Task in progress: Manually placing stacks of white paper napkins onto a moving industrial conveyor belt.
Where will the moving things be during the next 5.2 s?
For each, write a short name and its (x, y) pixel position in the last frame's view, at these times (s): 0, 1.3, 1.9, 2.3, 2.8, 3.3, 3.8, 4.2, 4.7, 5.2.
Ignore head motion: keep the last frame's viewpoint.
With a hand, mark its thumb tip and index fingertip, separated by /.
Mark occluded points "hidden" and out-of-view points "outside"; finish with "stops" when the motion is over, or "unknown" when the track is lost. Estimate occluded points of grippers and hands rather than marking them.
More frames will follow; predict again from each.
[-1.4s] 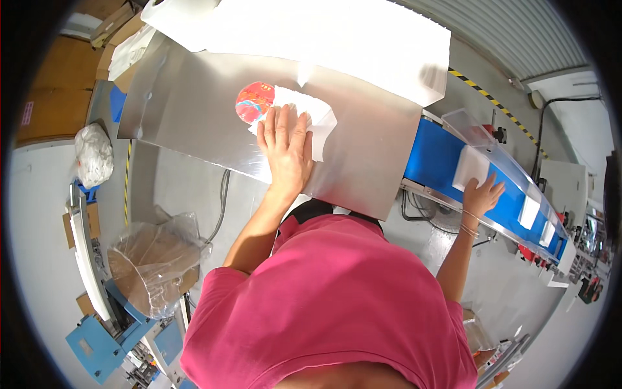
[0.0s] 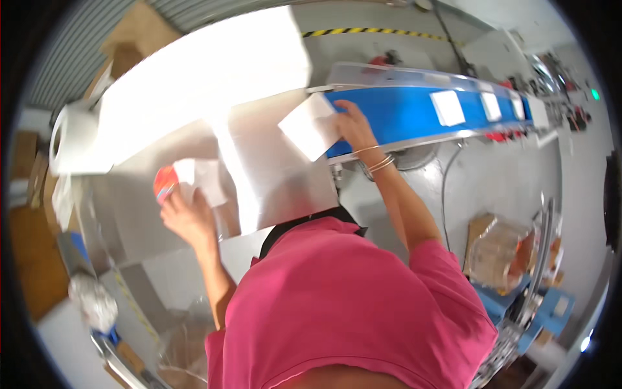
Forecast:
red-topped cylindrical weight: (166, 183) (189, 177) stops
small white napkin stack: (202, 182) (474, 114) hidden hidden hidden hidden hidden hidden hidden hidden
left hand: (197, 190)/(175, 180) (258, 191)/(252, 189) (144, 323)/(143, 322) (107, 329)/(107, 323) (112, 344)/(112, 336) (124, 352)/(125, 348) (125, 356)/(132, 351) (123, 355)/(128, 345) (122, 357)/(127, 347) (119, 354)/(123, 343)
right hand: (339, 119)/(336, 106) (445, 134)/(442, 124) (135, 259)/(125, 253) (89, 303)/(83, 301) (105, 340)/(102, 348) (102, 335)/(108, 350) (110, 351)/(116, 357) (135, 366)/(138, 372) outside outside

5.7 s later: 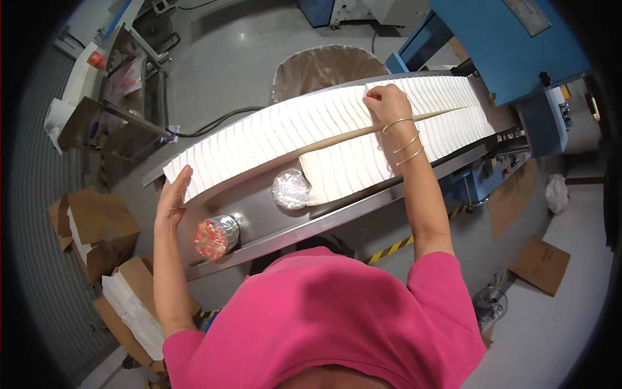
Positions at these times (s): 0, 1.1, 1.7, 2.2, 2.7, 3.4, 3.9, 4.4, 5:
red-topped cylindrical weight: (96, 60) (96, 60) (96, 60) (96, 60) (96, 60) (96, 60) (96, 60) (96, 60) (81, 96)
long row of white napkins: (272, 136) (205, 167) (187, 173) (152, 164) (127, 108) (131, 18) (122, 13) (103, 35) (94, 53)
left hand: (188, 168)/(185, 164) (155, 191)/(159, 184) (158, 201)/(158, 194) (118, 196)/(116, 173) (92, 137)/(95, 118) (105, 45)/(106, 40) (106, 34)/(104, 36) (102, 49)/(97, 65) (84, 83)/(86, 99)
right hand: (368, 100)/(370, 96) (292, 120)/(322, 135) (262, 140)/(271, 137) (220, 135)/(242, 102) (156, 100)/(179, 68) outside outside (120, 15)/(123, 15) (111, 38)/(109, 43)

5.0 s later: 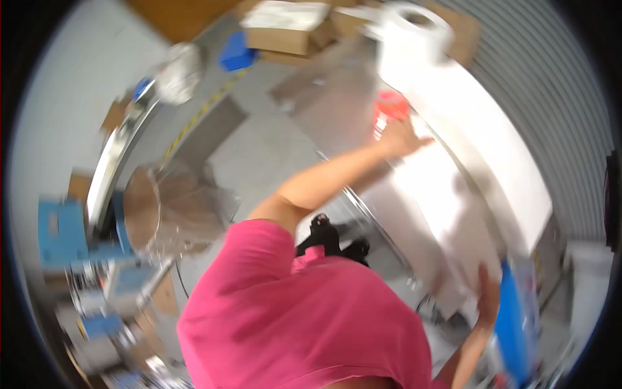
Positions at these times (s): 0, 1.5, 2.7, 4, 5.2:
red-topped cylindrical weight: (391, 110) (364, 100) stops
silver foil-wrapped round weight: (129, 131) (129, 131) (129, 131) (129, 131) (136, 117)
long row of white napkins: (447, 209) (430, 189) (428, 184) hidden hidden
left hand: (432, 141)/(399, 121) (413, 184)/(421, 163) (450, 258)/(460, 239) (125, 162)/(118, 163) (131, 148)/(128, 143)
right hand: (481, 281)/(482, 269) (496, 265)/(491, 267) (497, 289)/(511, 296) (149, 112)/(148, 99) (141, 131)/(137, 125)

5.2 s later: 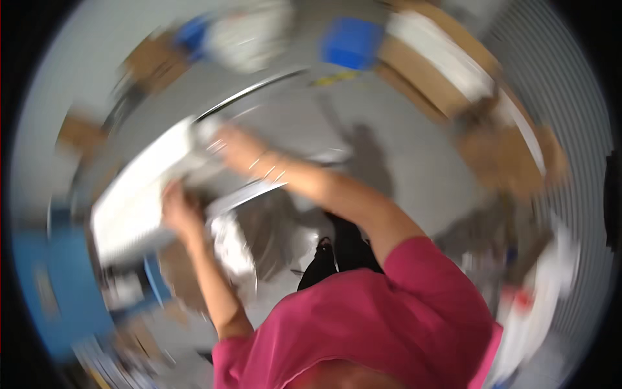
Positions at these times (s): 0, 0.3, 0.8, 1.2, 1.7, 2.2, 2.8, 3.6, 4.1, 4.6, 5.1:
small white napkin stack: hidden hidden hidden hidden (519, 379) (524, 383) (515, 375) outside stops
small white napkin stack: hidden hidden hidden hidden hidden hidden hidden (518, 377) outside stops
small white napkin stack: hidden hidden hidden hidden hidden hidden hidden hidden (520, 378) outside outside
small white napkin stack: hidden hidden hidden hidden hidden hidden hidden hidden hidden (529, 385) (519, 376)
left hand: (185, 192)/(176, 179) (222, 154)/(200, 148) (497, 330)/(501, 328) (493, 362)/(494, 362) (507, 359)/(510, 357) (502, 360)/(506, 357) (502, 357)/(511, 354) (503, 354)/(513, 351) (504, 356)/(511, 354) (503, 353)/(510, 351) (505, 350)/(512, 348)
right hand: (215, 167)/(208, 151) (363, 213)/(370, 193) (459, 343)/(462, 338) (482, 370)/(483, 367) (500, 362)/(501, 358) (504, 352)/(508, 349) (503, 360)/(499, 360) (499, 364)/(502, 362) (505, 358)/(506, 350) (509, 351)/(510, 348) (503, 367)/(508, 367)

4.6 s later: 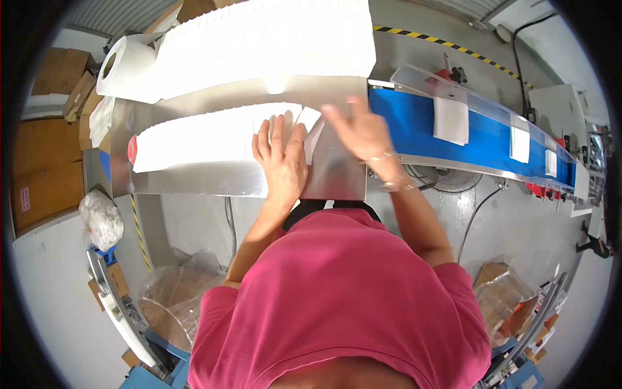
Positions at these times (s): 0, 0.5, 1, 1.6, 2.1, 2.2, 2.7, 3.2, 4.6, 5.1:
long row of white napkins: (219, 136) (217, 138) (211, 138) (208, 137) (207, 139) (207, 140) (207, 134) (202, 137) stops
small white napkin stack: (311, 131) (413, 109) (559, 166) (559, 166) (559, 166) (559, 166) (559, 166) hidden hidden hidden
small white napkin stack: hidden hidden (357, 118) (520, 143) (520, 143) (520, 143) (520, 143) (520, 143) hidden hidden
small white napkin stack: hidden hidden hidden (319, 135) (465, 126) (465, 126) (465, 126) (465, 126) (465, 126) hidden
small white napkin stack: hidden hidden hidden hidden (378, 115) (388, 109) (542, 153) stops
small white napkin stack: hidden hidden hidden hidden hidden hidden (275, 148) (506, 135) stops
small white napkin stack: hidden hidden hidden hidden hidden hidden hidden (228, 137) (417, 108) (417, 108)
small white napkin stack: hidden hidden hidden hidden hidden hidden hidden hidden (213, 131) (382, 106)
left hand: (296, 146)/(300, 127) (282, 144)/(284, 123) (281, 144)/(274, 125) (275, 146)/(271, 130) (262, 146)/(260, 126) (261, 147)/(259, 127) (287, 148)/(280, 138) (265, 145)/(268, 130) (249, 145)/(248, 132) (237, 141)/(233, 126)
right hand: (330, 116)/(354, 99) (430, 120)/(441, 108) (381, 118)/(385, 108) (344, 121)/(351, 105) (394, 123)/(403, 105) (405, 119)/(414, 106) (303, 123)/(313, 110) (313, 113)/(343, 96) (279, 119)/(302, 101) (408, 119)/(420, 111)

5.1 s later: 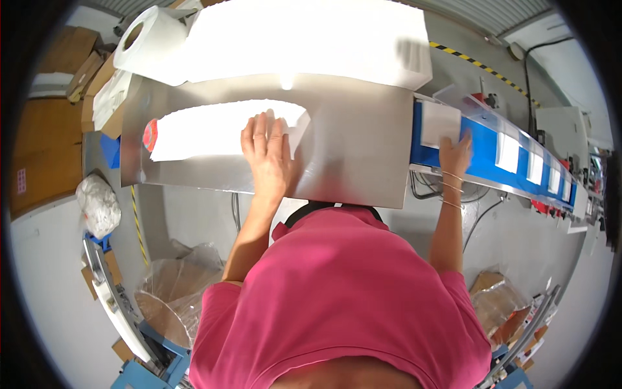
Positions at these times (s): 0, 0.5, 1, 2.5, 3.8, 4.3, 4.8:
long row of white napkins: (228, 129) (226, 128) (212, 131) (199, 131) (201, 130) (194, 132) (194, 133)
small white napkin stack: (440, 125) (498, 148) (498, 148) (498, 148) hidden hidden hidden
small white napkin stack: hidden (348, 123) (446, 126) (446, 126) hidden hidden hidden
small white napkin stack: hidden hidden (294, 130) (557, 189) (557, 189) (557, 189) hidden
small white napkin stack: hidden hidden hidden (254, 127) (518, 166) stops
small white napkin stack: hidden hidden hidden hidden (340, 121) (443, 126) (443, 126)
small white napkin stack: hidden hidden hidden hidden hidden (256, 128) (411, 112)
left hand: (283, 138)/(283, 121) (275, 139)/(267, 121) (285, 149)/(291, 137) (255, 146)/(258, 131) (228, 140)/(220, 125) (247, 148)/(247, 134) (216, 141)/(211, 125)
right hand: (443, 135)/(454, 128) (374, 128)/(382, 111) (306, 112)/(324, 108) (338, 102)/(370, 93) (359, 125)/(361, 115) (283, 107)/(304, 101) (417, 119)/(427, 111)

